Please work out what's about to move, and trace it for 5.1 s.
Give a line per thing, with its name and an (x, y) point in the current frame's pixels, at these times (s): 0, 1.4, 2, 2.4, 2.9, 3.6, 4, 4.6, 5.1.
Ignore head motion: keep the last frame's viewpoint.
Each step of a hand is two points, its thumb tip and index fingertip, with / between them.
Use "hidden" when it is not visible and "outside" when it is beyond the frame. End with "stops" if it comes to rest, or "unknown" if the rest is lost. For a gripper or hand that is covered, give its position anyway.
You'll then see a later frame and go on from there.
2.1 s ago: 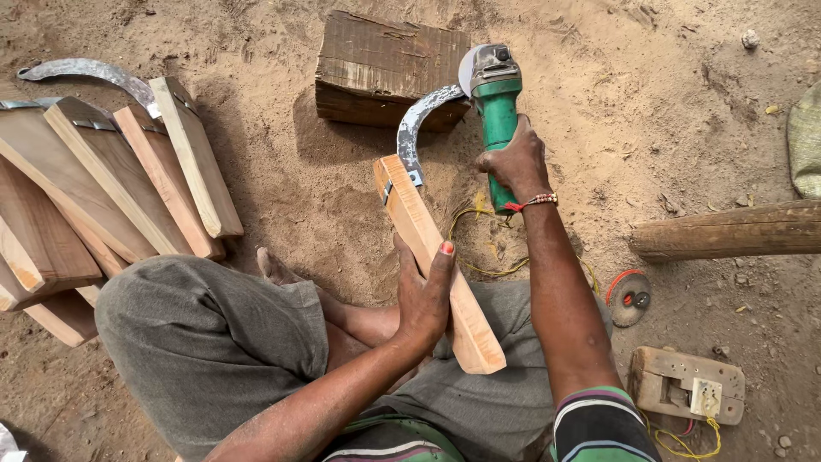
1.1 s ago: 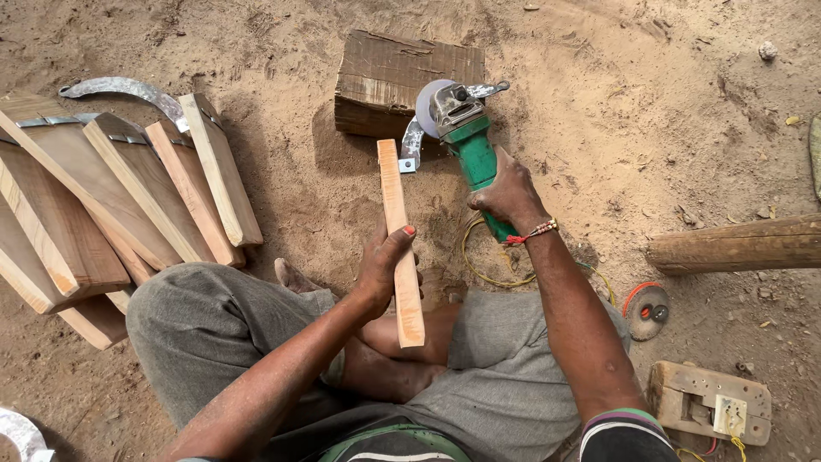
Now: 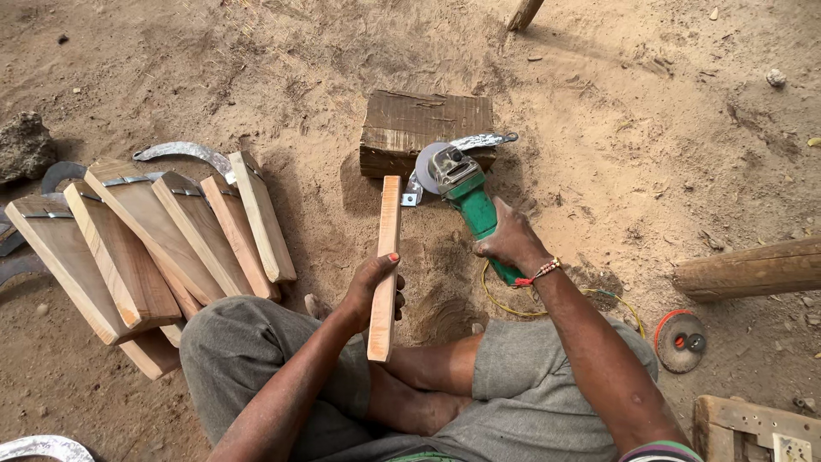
green angle grinder: (473, 205) (476, 198) (475, 187) (475, 184) (514, 184) (459, 195) (492, 190) (532, 200) (480, 181)
curved blade cutter with wooden base: (386, 259) (407, 276) (419, 281) (417, 282) (305, 175) (316, 119) (438, 26) (382, 135) (359, 180)
left hand: (393, 257)/(394, 263) (414, 260)/(420, 270) (416, 270)/(434, 293) (415, 273)/(430, 295) (194, 182)/(217, 129) (303, 89)/(252, 26) (479, 15)/outside unknown
right hand: (477, 244)/(488, 204) (475, 235)/(489, 196) (474, 228)/(493, 194) (473, 226)/(491, 201) (500, 225)/(506, 190) (455, 232)/(452, 198) (484, 224)/(489, 195) (509, 230)/(522, 204) (474, 221)/(495, 172)

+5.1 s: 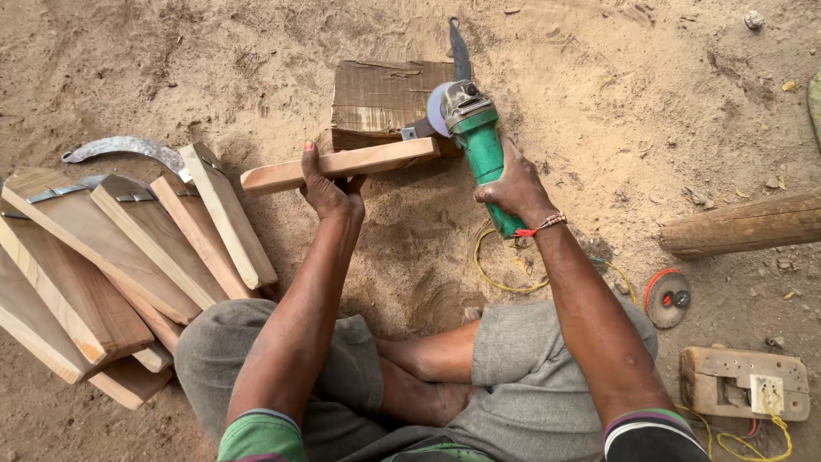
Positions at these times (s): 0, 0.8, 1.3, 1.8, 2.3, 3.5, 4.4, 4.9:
green angle grinder: (481, 149) (482, 121) (471, 124) (467, 120) (462, 117) (459, 122) (462, 124) (460, 130)
curved blade cutter with wooden base: (353, 162) (345, 329) stops
left hand: (305, 139)/(307, 148) (410, 419)/(405, 418) (402, 391)/(397, 388) (413, 396)/(404, 386) (424, 411)/(408, 392) (413, 414)/(404, 398) (406, 392)/(401, 392) (425, 239)/(416, 235)
right hand: (478, 192)/(496, 137) (464, 167)/(493, 116) (445, 168)/(476, 121) (445, 167)/(474, 111) (442, 166)/(469, 112) (454, 171)/(471, 110) (451, 176)/(470, 117) (455, 180)/(468, 116)

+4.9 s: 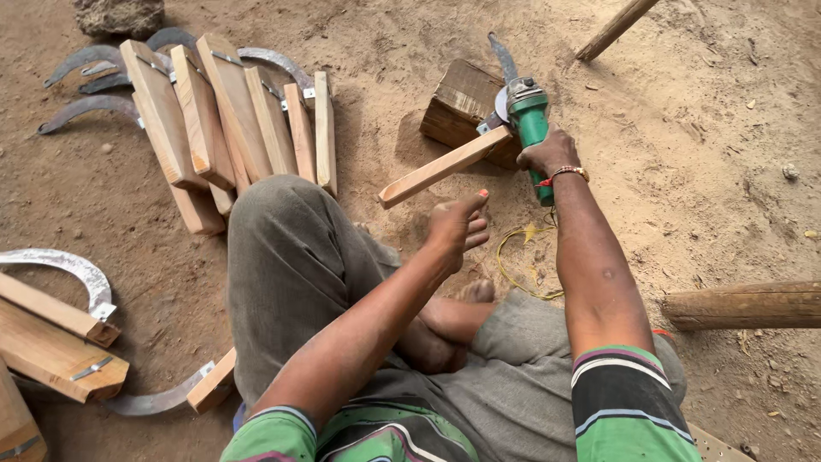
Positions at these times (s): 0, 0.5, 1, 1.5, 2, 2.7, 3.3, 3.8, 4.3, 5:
green angle grinder: (532, 131) (528, 139) (579, 145) (567, 170) (525, 161) (538, 175) (533, 168) (529, 157) (528, 168) (501, 181)
curved blade cutter with wooden base: (452, 163) (427, 75) (413, 79) (426, 72) (449, 84) (447, 93) (446, 88) (446, 84) (413, 72) (416, 85)
left hand: (483, 183)/(469, 194) (401, 107)/(395, 123) (432, 106)/(426, 121) (412, 101)/(404, 106) (433, 119)/(422, 126) (435, 118)/(420, 129) (438, 118)/(416, 126) (438, 114)/(410, 120) (395, 101)/(392, 109) (407, 106)/(379, 107)
right hand: (515, 165)/(541, 126) (522, 172)/(547, 137) (548, 184)/(576, 159) (540, 195)/(558, 179) (515, 196)/(540, 167) (529, 208)/(555, 181) (524, 202)/(551, 177) (509, 189)/(541, 167) (518, 201)/(545, 180) (501, 213)/(521, 194)

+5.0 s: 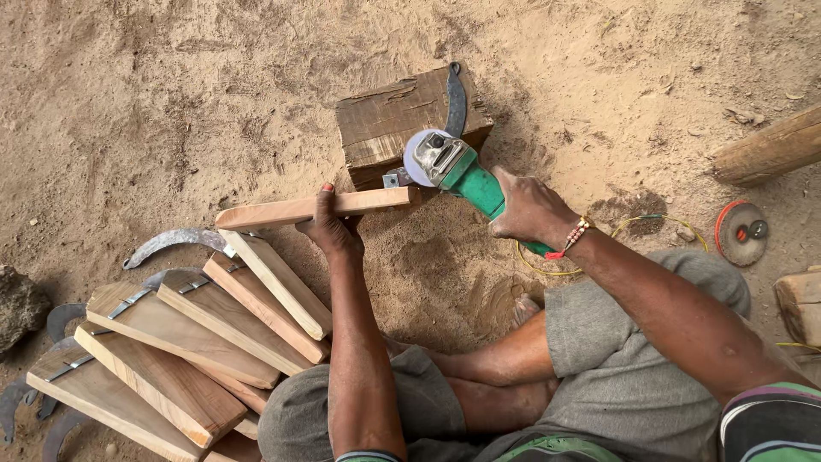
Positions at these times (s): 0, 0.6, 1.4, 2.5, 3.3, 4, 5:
green angle grinder: (476, 187) (503, 78) (508, 144) (495, 155) (489, 170) (491, 153) (497, 102)
curved blade cutter with wooden base: (325, 207) (333, 204) (329, 203) (330, 203) (329, 195) (304, 211) (302, 213)
left hand: (327, 186)/(301, 198) (330, 186)/(294, 200) (329, 179)/(297, 197) (337, 179)/(297, 199) (355, 174)/(293, 191) (308, 193)/(283, 198) (302, 197)/(306, 198)
right hand: (500, 222)/(504, 184) (510, 128)/(523, 85) (523, 192)/(535, 148) (504, 203)/(516, 161) (486, 219)/(498, 176) (510, 197)/(520, 153) (521, 141)/(523, 95)

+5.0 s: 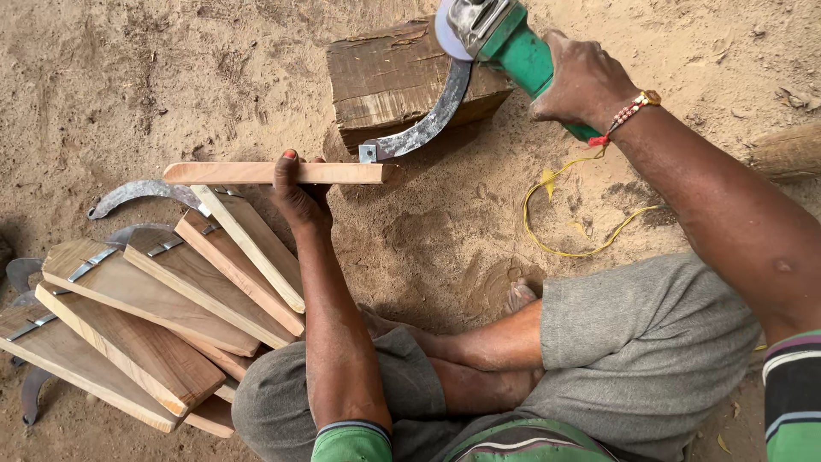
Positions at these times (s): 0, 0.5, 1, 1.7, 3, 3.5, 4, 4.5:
green angle grinder: (522, 56) (538, 87) (529, 92) (518, 125) (498, 47) (468, 161) (498, 30) (502, 76)
curved blade cutter with wooden base: (287, 172) (279, 173) (281, 168) (266, 157) (246, 162) (262, 167) (279, 175) (276, 173)
left hand: (287, 155)/(292, 154) (284, 154)/(290, 152) (289, 150)/(284, 146) (323, 137)/(234, 146) (299, 147)/(226, 139) (283, 150)/(228, 150) (273, 153)/(282, 147) (276, 153)/(284, 144)
right hand: (543, 107)/(554, 51) (559, 133)/(569, 81) (553, 148)/(561, 95) (511, 182)/(527, 140) (509, 110)/(527, 60) (478, 207)/(494, 165) (511, 91)/(525, 42) (539, 121)/(545, 67)

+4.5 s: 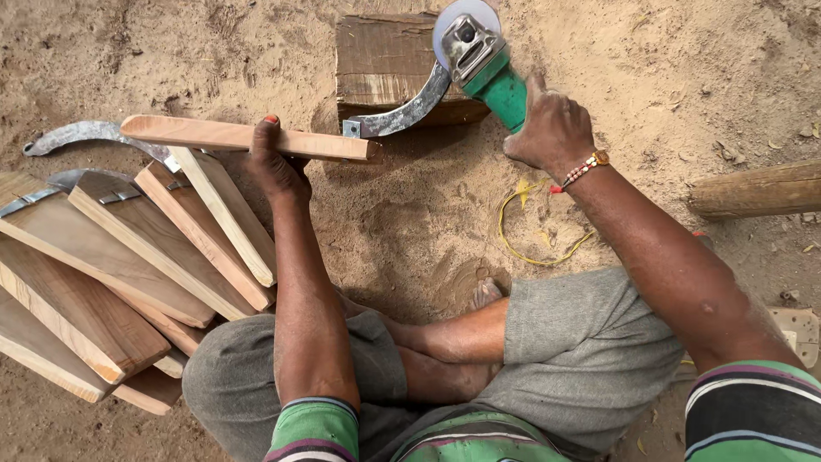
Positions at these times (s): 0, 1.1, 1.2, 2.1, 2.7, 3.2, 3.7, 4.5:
green angle grinder: (496, 85) (470, 151) (480, 146) (474, 140) (447, 168) (512, 35) (521, 124) (486, 140)
curved blade cutter with wooden base: (259, 139) (259, 121) (257, 122) (236, 123) (246, 122) (248, 104) (436, 264) (447, 269)
left hand: (264, 117)/(271, 111) (330, 111)/(230, 98) (331, 111)/(230, 98) (294, 109)/(211, 91) (298, 109)/(214, 90) (316, 101)/(237, 76) (462, 304)/(472, 299) (476, 317)/(483, 312)
right hand: (523, 133)/(536, 84) (463, 198)/(479, 165) (466, 195)/(483, 161) (473, 185)/(492, 147) (454, 207)/(466, 171) (512, 92)/(533, 51) (529, 171)/(532, 141) (504, 185)/(512, 146)

